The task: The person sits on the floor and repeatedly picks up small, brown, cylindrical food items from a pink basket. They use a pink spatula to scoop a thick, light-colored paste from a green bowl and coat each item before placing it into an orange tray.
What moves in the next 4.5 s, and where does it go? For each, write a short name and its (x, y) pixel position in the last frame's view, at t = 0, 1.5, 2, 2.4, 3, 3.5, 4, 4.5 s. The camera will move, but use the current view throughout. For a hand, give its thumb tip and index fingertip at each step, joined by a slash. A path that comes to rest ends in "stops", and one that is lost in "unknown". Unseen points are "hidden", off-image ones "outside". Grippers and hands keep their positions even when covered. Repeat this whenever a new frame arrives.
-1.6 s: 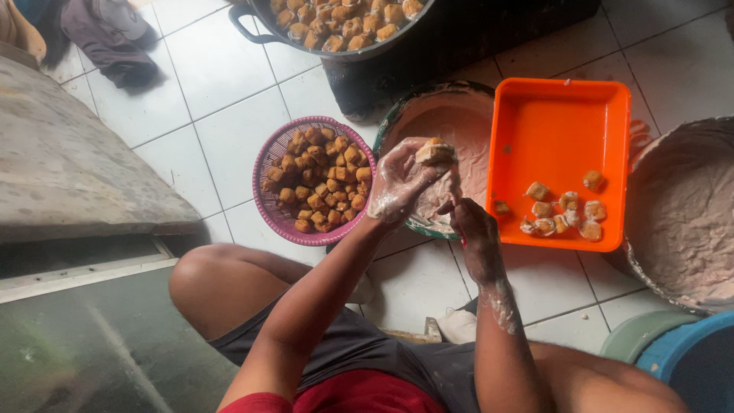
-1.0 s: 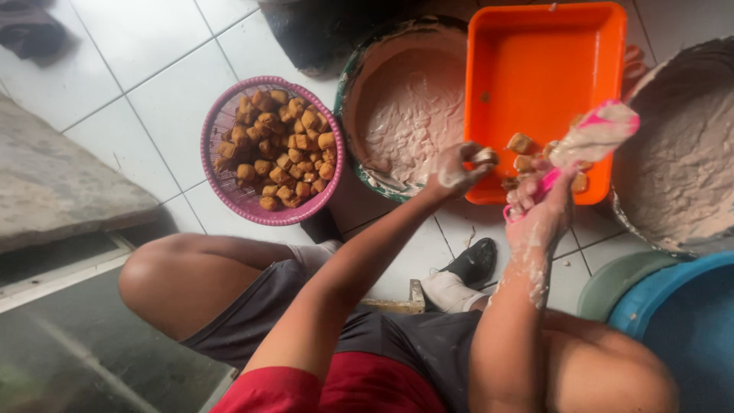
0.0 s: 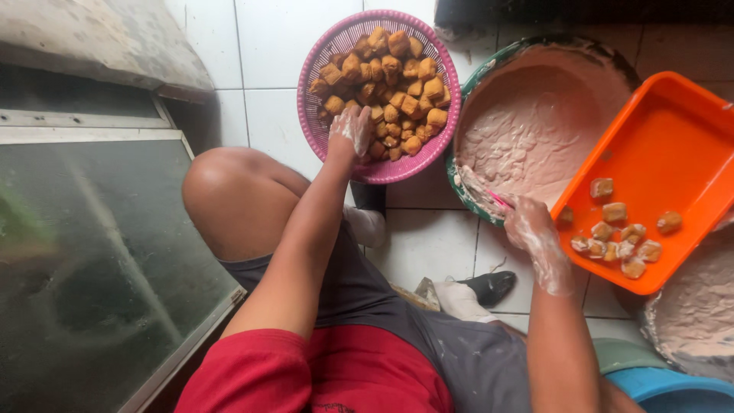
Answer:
pink spatula: (486, 193) (549, 180) (567, 187) (571, 192) (596, 193) (580, 193) (532, 211) outside
brown fried tofu piece: hidden (524, 178) (550, 186) (557, 191) (578, 160) (609, 195) (639, 202) (567, 253)
left hand: (368, 128)/(367, 113) (527, 174)/(517, 163) (532, 193)/(552, 157) (540, 204)/(544, 160) (552, 155)/(565, 134) (580, 183)/(592, 153) (593, 196)/(604, 159) (558, 254)/(562, 243)
right hand: (505, 205)/(504, 199) (546, 210)/(507, 208) (572, 219)/(555, 216) (566, 220)/(566, 224) (597, 228)/(575, 217) (586, 227)/(543, 224) (543, 222)/(510, 222) outside/(706, 288)

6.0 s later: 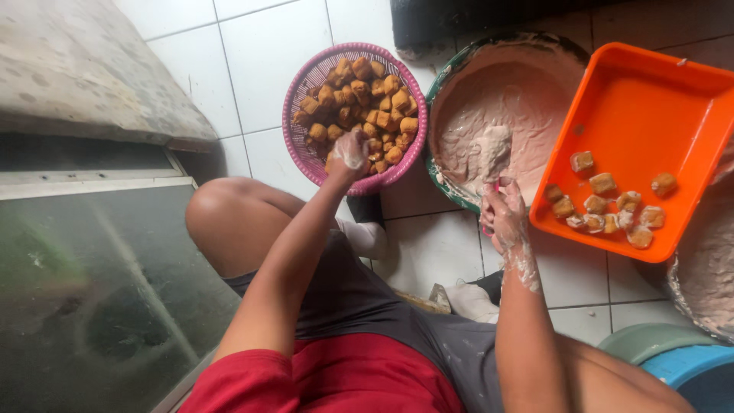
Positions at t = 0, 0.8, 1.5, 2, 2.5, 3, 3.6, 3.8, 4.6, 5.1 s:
pink spatula: (493, 161) (510, 152) (510, 153) (511, 153) (487, 160) (480, 158) (514, 149) (644, 162) (474, 175) (455, 183)
brown fried tofu piece: hidden (465, 179) (470, 190) (472, 188) (455, 143) (466, 147) (425, 143) (483, 192) (576, 192) (576, 192)
left hand: (367, 140)/(364, 139) (466, 182)/(462, 177) (453, 183)/(464, 181) (458, 183)/(461, 187) (446, 144)/(445, 146) (449, 151)/(455, 144) (435, 156)/(432, 139) (492, 201)/(486, 189) (330, 148)/(319, 128) (323, 143)/(314, 127)
right hand: (486, 187)/(489, 184) (479, 178)/(478, 180) (475, 190)/(483, 184) (478, 189)/(481, 182) (502, 178)/(470, 196) (491, 179)/(481, 183) (520, 177)/(517, 178) (623, 195)/(599, 193) (478, 190)/(484, 197) (466, 194)/(467, 193)

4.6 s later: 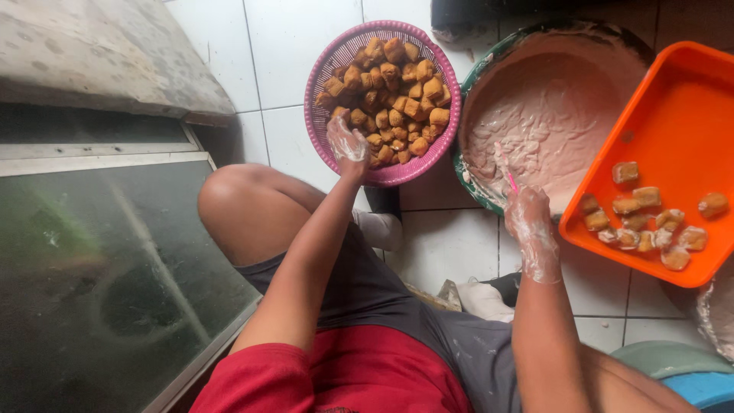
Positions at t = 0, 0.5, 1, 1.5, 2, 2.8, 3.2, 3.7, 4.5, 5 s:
pink spatula: (507, 172) (486, 179) (504, 144) (566, 158) (520, 164) (529, 164) (512, 169) (706, 219) (491, 184) (509, 156)
brown fried tofu piece: hidden hidden (454, 154) (499, 188) (479, 145) (507, 148) (491, 149) (606, 194) stops
left hand: (354, 132)/(345, 110) (347, 126)/(339, 108) (459, 155)/(452, 146) (495, 184)/(503, 175) (492, 143)/(486, 145) (512, 167)/(506, 143) (495, 163)/(492, 138) (587, 216)/(592, 183) (370, 137)/(360, 126) (460, 161)/(465, 155)
right hand: (509, 189)/(514, 196) (497, 192)/(497, 191) (486, 175)/(491, 177) (521, 190)/(530, 184) (533, 184)/(501, 197) (526, 190)/(530, 188) (518, 192)/(515, 196) (670, 231)/(642, 219) (505, 198)/(508, 198) (495, 183)/(495, 183)

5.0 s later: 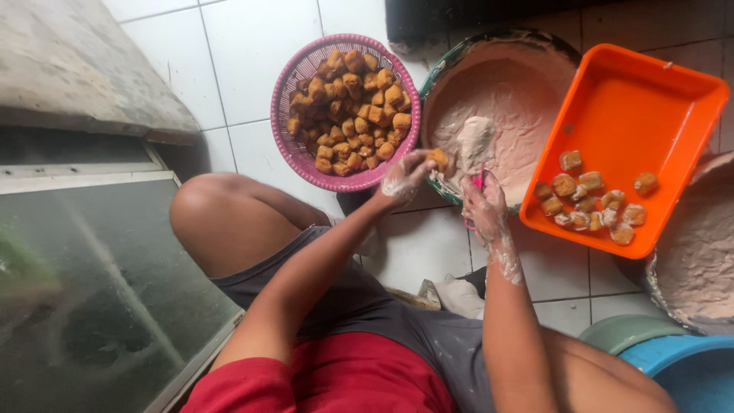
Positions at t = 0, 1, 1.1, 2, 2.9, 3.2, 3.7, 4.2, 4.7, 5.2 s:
pink spatula: (476, 155) (507, 153) (508, 153) (491, 163) (499, 157) (508, 159) (519, 157) (502, 160) (525, 150) (661, 203)
brown fried tofu piece: (437, 159) (466, 180) (467, 179) (461, 139) (478, 144) (484, 148) (471, 130) (483, 144) (480, 141) (554, 175)
left hand: (432, 163)/(436, 157) (458, 181)/(460, 171) (451, 176)/(448, 177) (464, 138)/(463, 141) (467, 153)/(467, 143) (480, 168)/(468, 143) (459, 139)/(467, 119) (477, 147)/(483, 127) (474, 154)/(468, 133) (544, 191)/(550, 155)
right hand: (466, 181)/(466, 181) (472, 186)/(477, 179) (473, 187)/(478, 180) (504, 179)/(470, 198) (499, 180)/(502, 184) (503, 180)/(515, 184) (521, 179)/(528, 185) (514, 184)/(506, 186) (531, 178)/(508, 188) (656, 223)/(611, 215)

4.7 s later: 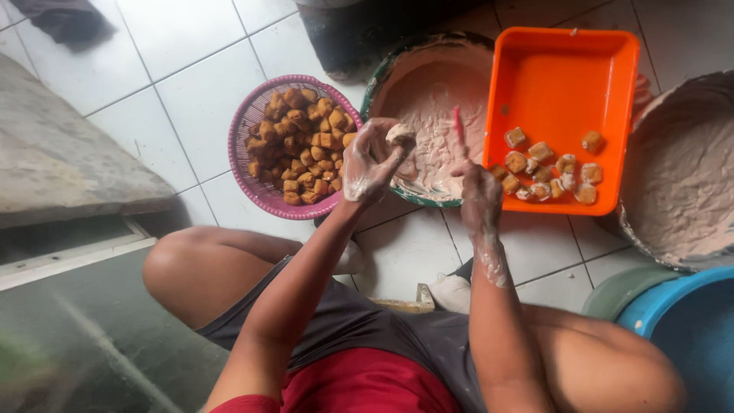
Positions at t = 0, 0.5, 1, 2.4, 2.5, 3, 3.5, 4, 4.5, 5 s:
pink spatula: (460, 135) (596, 155) (426, 172) (440, 150) (440, 151) (443, 154) (421, 157) (437, 153) stops
brown fried tofu piece: (400, 135) (495, 154) stops
brown fried tofu piece: hidden hidden hidden (404, 185) (396, 185) (420, 188) (390, 158) (416, 154) (390, 131) (402, 134)
left hand: (406, 149)/(400, 132) (496, 170)/(493, 136) (297, 160)/(284, 146) (406, 196)/(394, 180) (402, 191)/(395, 174) (402, 189)/(407, 187) (400, 154)/(395, 153) (402, 175)/(406, 135) (399, 145)/(389, 126) (400, 144)/(404, 129)
right hand: (471, 160)/(456, 174) (597, 175)/(557, 177) (442, 184)/(444, 181) (418, 183)/(414, 174) (415, 187)/(418, 181) (420, 188)/(422, 178) (432, 177)/(410, 193) (446, 175)/(443, 177) (453, 170)/(460, 174) (450, 173)/(446, 175)

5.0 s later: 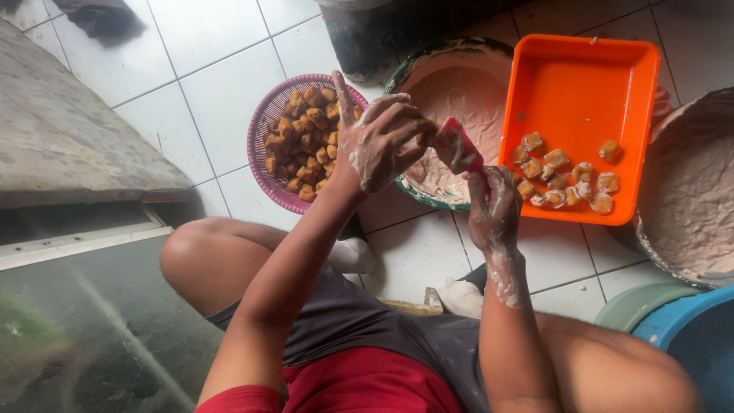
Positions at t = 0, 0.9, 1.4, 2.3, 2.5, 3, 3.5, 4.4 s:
pink spatula: (460, 150) (643, 171) (460, 172) (450, 165) (437, 165) (458, 150) (437, 157) (446, 164)
brown fried tofu piece: (427, 134) (493, 208) (506, 182) stops
brown fried tofu piece: hidden hidden hidden hidden (372, 171) (419, 178) (407, 153) (415, 148)
left hand: (425, 143)/(430, 129) (495, 218)/(496, 201) (344, 156)/(345, 146) (328, 172)/(322, 172) (373, 176)/(360, 172) (421, 177)/(423, 184) (418, 160)/(406, 147) (421, 160)/(418, 145)
right hand: (473, 174)/(468, 177) (635, 193)/(601, 190) (468, 191)/(470, 182) (452, 191)/(451, 191) (424, 194)/(430, 196) (436, 181)/(436, 180) (449, 181)/(428, 192) (449, 183)/(460, 182)

